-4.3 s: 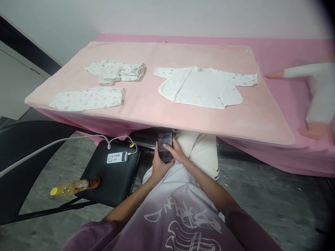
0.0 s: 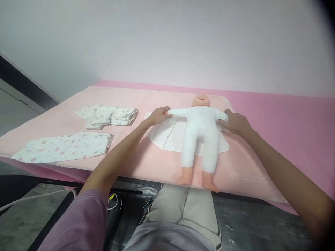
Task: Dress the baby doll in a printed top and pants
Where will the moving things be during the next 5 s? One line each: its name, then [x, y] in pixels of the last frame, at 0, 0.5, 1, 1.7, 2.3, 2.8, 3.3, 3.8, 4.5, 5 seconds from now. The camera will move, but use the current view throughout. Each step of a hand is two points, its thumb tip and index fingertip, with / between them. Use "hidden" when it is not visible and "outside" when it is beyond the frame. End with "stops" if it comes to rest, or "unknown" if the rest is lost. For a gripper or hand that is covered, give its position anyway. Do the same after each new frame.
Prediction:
baby doll: [202, 125] [201, 129] [202, 126] [199, 125] [182, 120] [184, 122] [186, 126] [186, 121] [190, 123] [188, 119]
printed baby top: [173, 135] [173, 135] [178, 131] [174, 131] [199, 131] [184, 132] [186, 128] [199, 133] [206, 129] [186, 128]
left hand: [173, 116]/[172, 114] [173, 115]/[171, 112] [174, 115]/[172, 117] [173, 113]/[172, 113] [170, 106]/[173, 111] [173, 111]/[171, 108] [216, 120]/[213, 119] [207, 113]/[200, 113] [194, 105]/[201, 105] [151, 124]/[154, 116]
right hand: [219, 121]/[224, 118] [183, 116]/[179, 111] [187, 115]/[192, 114] [212, 118]/[208, 112] [196, 111]/[195, 105] [199, 125]/[199, 128] [199, 128]/[198, 128] [204, 123]/[208, 125] [206, 116]/[212, 119] [214, 130]/[216, 121]

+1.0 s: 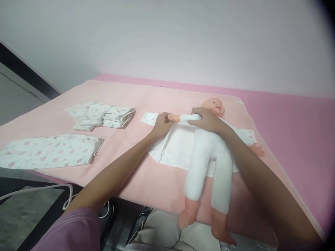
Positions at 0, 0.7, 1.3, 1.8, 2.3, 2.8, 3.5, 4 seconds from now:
baby doll: [210, 139] [207, 138] [184, 130] [187, 132] [190, 136] [189, 133] [194, 136] [192, 132]
printed baby top: [178, 144] [175, 145] [207, 148] [187, 147] [187, 138] [204, 147] [211, 147] [189, 140]
left hand: [177, 120]/[173, 121] [174, 118]/[173, 116] [171, 109]/[175, 114] [175, 114]/[174, 110] [229, 129]/[224, 127] [218, 121]/[209, 120] [202, 110]/[210, 109] [149, 128]/[153, 119]
right hand: [191, 122]/[198, 121] [224, 127]/[219, 118] [204, 117]/[202, 109] [205, 135]/[206, 137] [206, 137]/[204, 136] [212, 131]/[217, 134] [216, 123]/[223, 129] [225, 142]/[227, 130]

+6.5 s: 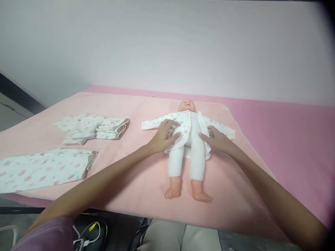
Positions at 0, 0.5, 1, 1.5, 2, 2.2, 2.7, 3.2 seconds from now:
printed baby top: [186, 129] [185, 128] [185, 130] [185, 131] [186, 131] [188, 130] [188, 128] [192, 137]
left hand: [181, 133]/[181, 125] [175, 151]/[176, 135] [166, 152]/[164, 148] [165, 153]/[163, 149] [171, 155]/[166, 151] [177, 152]/[174, 148] [180, 146]/[178, 140] [146, 130]/[144, 138]
right hand: [199, 132]/[201, 128] [181, 142]/[181, 137] [200, 138]/[193, 130] [185, 118]/[181, 113] [200, 152]/[202, 133] [206, 149]/[204, 133] [200, 142]/[197, 136] [238, 138]/[240, 138]

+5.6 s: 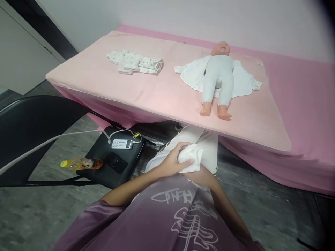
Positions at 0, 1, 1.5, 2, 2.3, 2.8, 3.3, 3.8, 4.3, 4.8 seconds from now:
printed baby pants: [190, 158] [215, 163] [245, 118] [262, 17] [253, 12] outside [274, 12] [272, 6] outside outside
left hand: [195, 162]/[192, 146] [211, 166]/[205, 159] [216, 111]/[218, 108] outside outside outside outside/[269, 3] [275, 8]/[258, 17] [269, 5]/[252, 17] [268, 3]/[253, 20]
right hand: [180, 171]/[179, 161] [211, 169]/[215, 159] [247, 140]/[247, 122] [279, 3]/outside [265, 20]/[270, 10] [266, 27]/[270, 24] outside/[299, 11] outside/[279, 8] [280, 8]/[262, 16] [273, 19]/[264, 15]

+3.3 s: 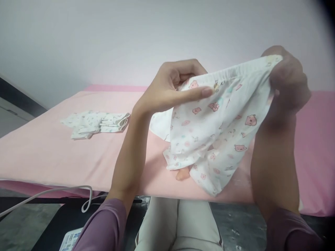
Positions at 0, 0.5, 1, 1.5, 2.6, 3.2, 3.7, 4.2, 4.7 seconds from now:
printed baby pants: [217, 122] [211, 118] [214, 107] [213, 104] [209, 109] [188, 171] [185, 164] [193, 161] [194, 155]
left hand: [218, 87]/[208, 87] [216, 95]/[203, 92] [208, 92]/[197, 92] [206, 86]/[200, 91] [208, 109]/[205, 103] [179, 174]/[177, 172] [172, 160]/[174, 154] [200, 156]/[195, 148] [191, 158]/[189, 151]
right hand: [254, 66]/[241, 80] [235, 76]/[221, 84] [222, 90]/[207, 89] [220, 99]/[209, 88] [215, 118]/[207, 110] [192, 168]/[192, 162] [191, 159]/[192, 159] [205, 157]/[202, 149] [203, 144]/[203, 144]

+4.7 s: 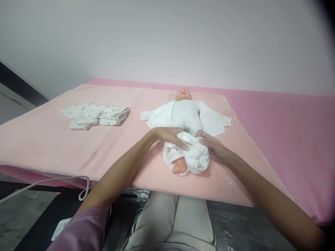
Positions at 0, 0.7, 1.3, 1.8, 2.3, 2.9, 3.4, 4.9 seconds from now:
printed baby pants: [188, 152] [189, 151] [186, 147] [188, 149] [185, 148] [187, 149] [191, 150] [195, 148]
left hand: [185, 154]/[184, 148] [183, 155]/[187, 148] [183, 152]/[187, 147] [182, 159]/[187, 151] [188, 142]/[191, 139] [191, 142]/[194, 142] [190, 145]/[195, 140] [194, 150]/[201, 146]
right hand: [198, 140]/[199, 142] [198, 137]/[189, 141] [196, 136]/[197, 140] [195, 143]/[193, 141] [194, 153]/[188, 144] [200, 152]/[190, 146] [201, 141]/[191, 147] [200, 149]/[187, 139]

